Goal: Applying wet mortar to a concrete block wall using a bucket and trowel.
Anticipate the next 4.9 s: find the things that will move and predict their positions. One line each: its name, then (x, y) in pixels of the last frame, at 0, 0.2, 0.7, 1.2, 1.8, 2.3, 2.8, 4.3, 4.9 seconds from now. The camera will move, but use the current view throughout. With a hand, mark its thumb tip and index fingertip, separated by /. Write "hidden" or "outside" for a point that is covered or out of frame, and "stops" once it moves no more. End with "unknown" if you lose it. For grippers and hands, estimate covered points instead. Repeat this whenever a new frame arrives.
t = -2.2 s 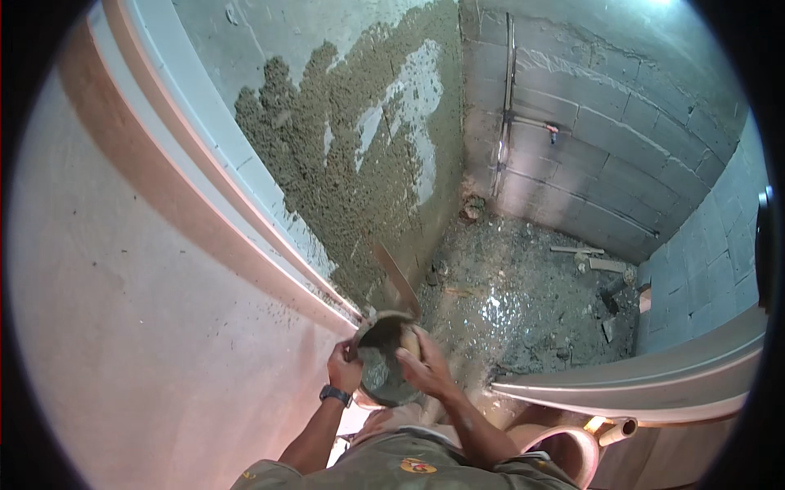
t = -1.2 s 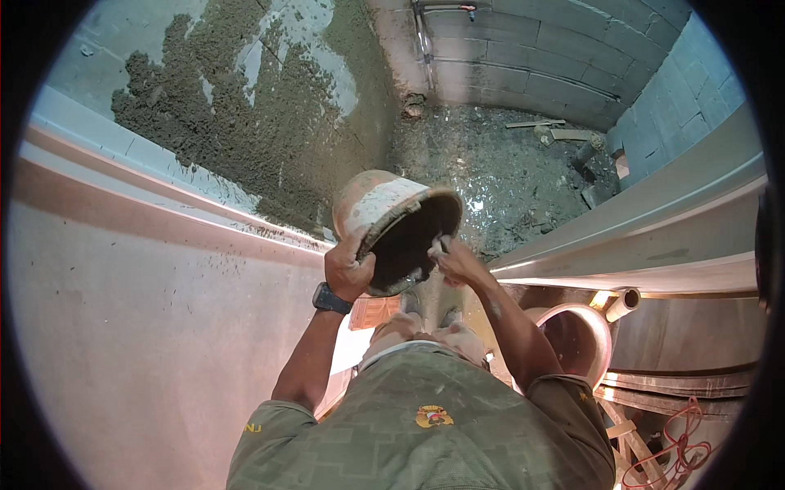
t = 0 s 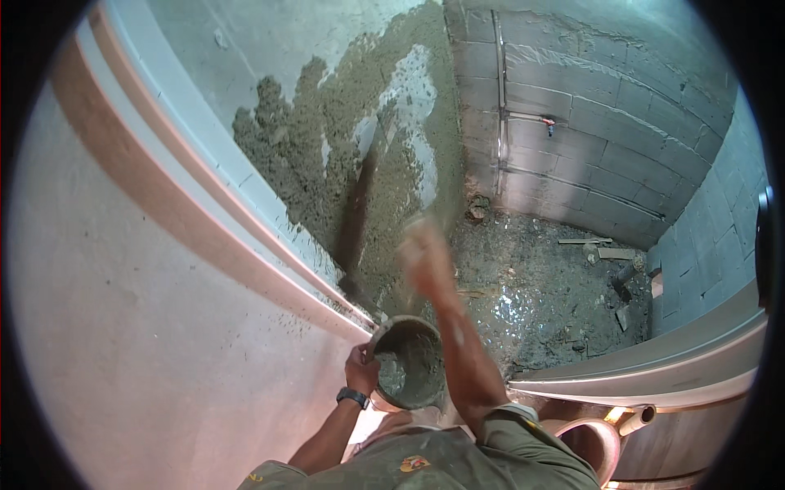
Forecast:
mortar-stained bucket: (407, 363) (407, 370) (442, 344) (470, 338) (437, 335) (408, 357) (434, 355) (445, 257) (439, 298)
wooden-handled trowel: (399, 171) (398, 286) (481, 348) (501, 327) (530, 293) (382, 183) (480, 351) (479, 254) (585, 197)
left hand: (374, 364)/(369, 349) (378, 364)/(373, 349) (414, 350)/(416, 327) (446, 362)/(457, 341) (401, 335)/(398, 320) (386, 353)/(382, 335) (404, 350)/(401, 331) (415, 268)/(409, 249) (409, 295)/(405, 280)
right hand: (415, 251)/(418, 240) (398, 342)/(412, 312) (506, 391)/(509, 382) (468, 373)/(465, 377) (532, 341)/(525, 327) (392, 239)/(395, 231) (488, 395)/(492, 381) (494, 293)/(481, 289) (519, 200)/(535, 200)

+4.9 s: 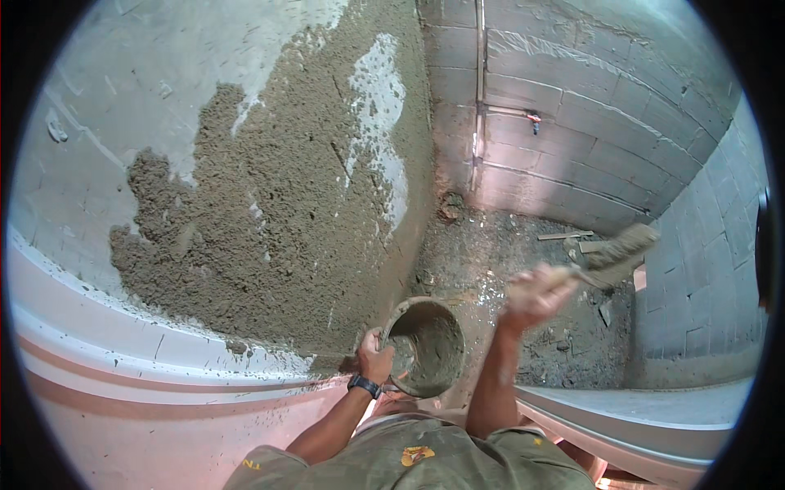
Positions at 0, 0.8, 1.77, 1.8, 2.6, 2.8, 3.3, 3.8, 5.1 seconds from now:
mortar-stained bucket: (422, 347) (467, 360) (500, 381) (496, 376) (553, 354) (548, 355) (528, 338) (542, 305) (433, 311)
wooden-handled trowel: (604, 261) (503, 350) hidden hidden hidden hidden hidden (530, 343) (646, 220)
left hand: (388, 347)/(382, 329) (432, 359)/(438, 332) (469, 373)/(483, 348) (465, 365)/(479, 340) (508, 340)/(518, 320) (499, 331)/(508, 312) (487, 331)/(502, 306) (500, 330)/(523, 313) (409, 305)/(402, 293)
right hand: (523, 262)/(541, 256) (505, 391)/(511, 383) (478, 418)/(480, 414) (480, 417)/(482, 415) (522, 351)/(518, 359) (504, 368)/(504, 377) (514, 384)/(518, 380) (524, 351)/(529, 346) (616, 245)/(619, 237)

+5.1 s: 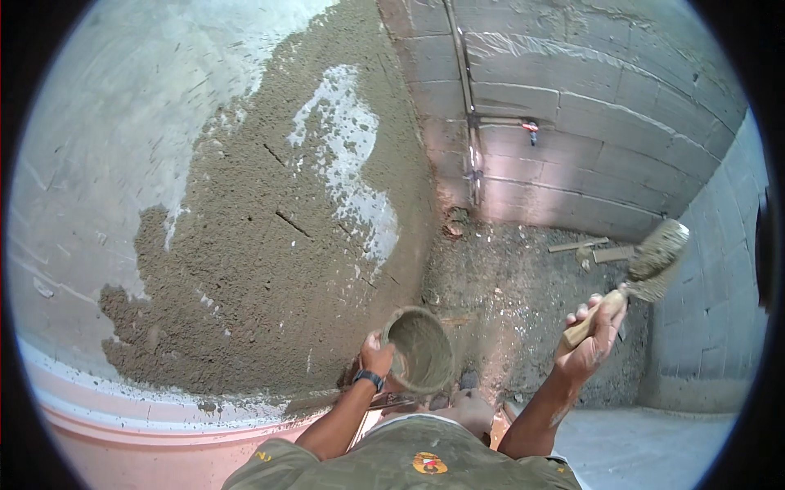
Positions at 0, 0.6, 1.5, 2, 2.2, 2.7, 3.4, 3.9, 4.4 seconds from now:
mortar-stained bucket: (416, 350) (409, 373) (425, 312) (430, 311) (430, 309) (438, 294) (443, 247) (432, 245) (420, 322)
wooden-handled trowel: (645, 272) (260, 368) (411, 331) (429, 316) (434, 288) (465, 275) (477, 283) (425, 290) (555, 217)
left hand: (391, 346)/(385, 333) (374, 368)/(372, 359) (378, 324)/(375, 295) (387, 318)/(385, 289) (397, 313)/(395, 287) (405, 309)/(404, 284) (413, 312)/(419, 288) (394, 294)/(379, 269) (390, 324)/(377, 313)
right hand: (600, 307)/(610, 290) (315, 419)/(311, 383) (438, 359)/(441, 356) (461, 342)/(456, 329) (470, 320)/(462, 302) (473, 305)/(475, 302) (470, 293)/(470, 303) (457, 305)/(431, 315) (553, 266)/(550, 241)

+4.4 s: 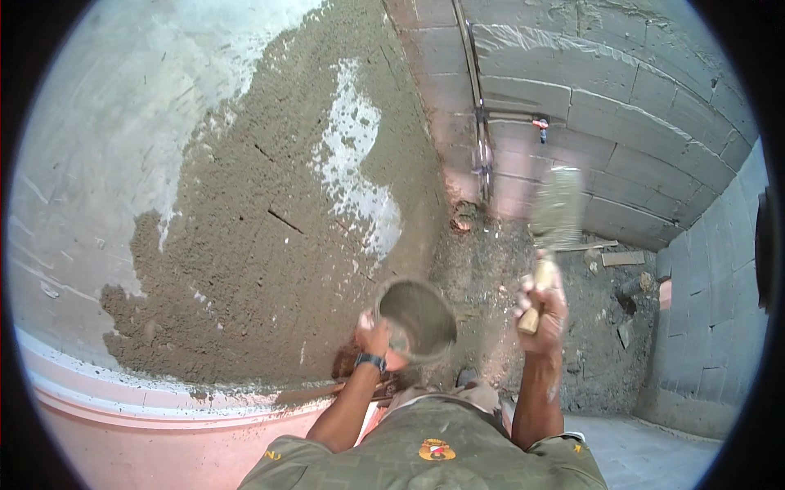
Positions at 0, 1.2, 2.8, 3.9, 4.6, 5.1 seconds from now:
mortar-stained bucket: (415, 321) (421, 340) outside outside outside outside
wooden-handled trowel: (553, 227) (514, 300) outside outside outside outside
left hand: (384, 321)/(373, 309) (383, 345)/(377, 326) outside outside outside outside
right hand: (546, 279)/(547, 251) (491, 333)/(497, 333) outside outside outside outside

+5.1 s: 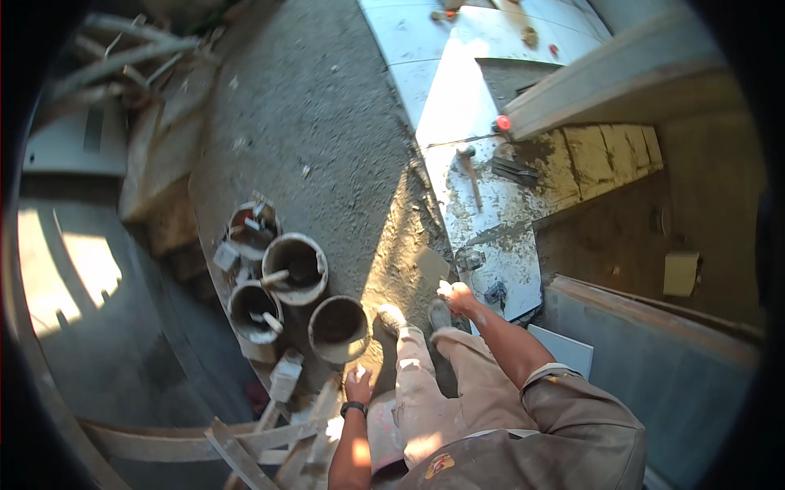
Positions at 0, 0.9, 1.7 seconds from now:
wooden-handled trowel: (435, 271) (437, 177) (411, 152)
left hand: (371, 371)/(361, 367) (344, 324)/(364, 337) (357, 83)/(355, 83)
right hand: (437, 293)/(443, 301) (444, 191)/(455, 209) (419, 174)/(427, 187)

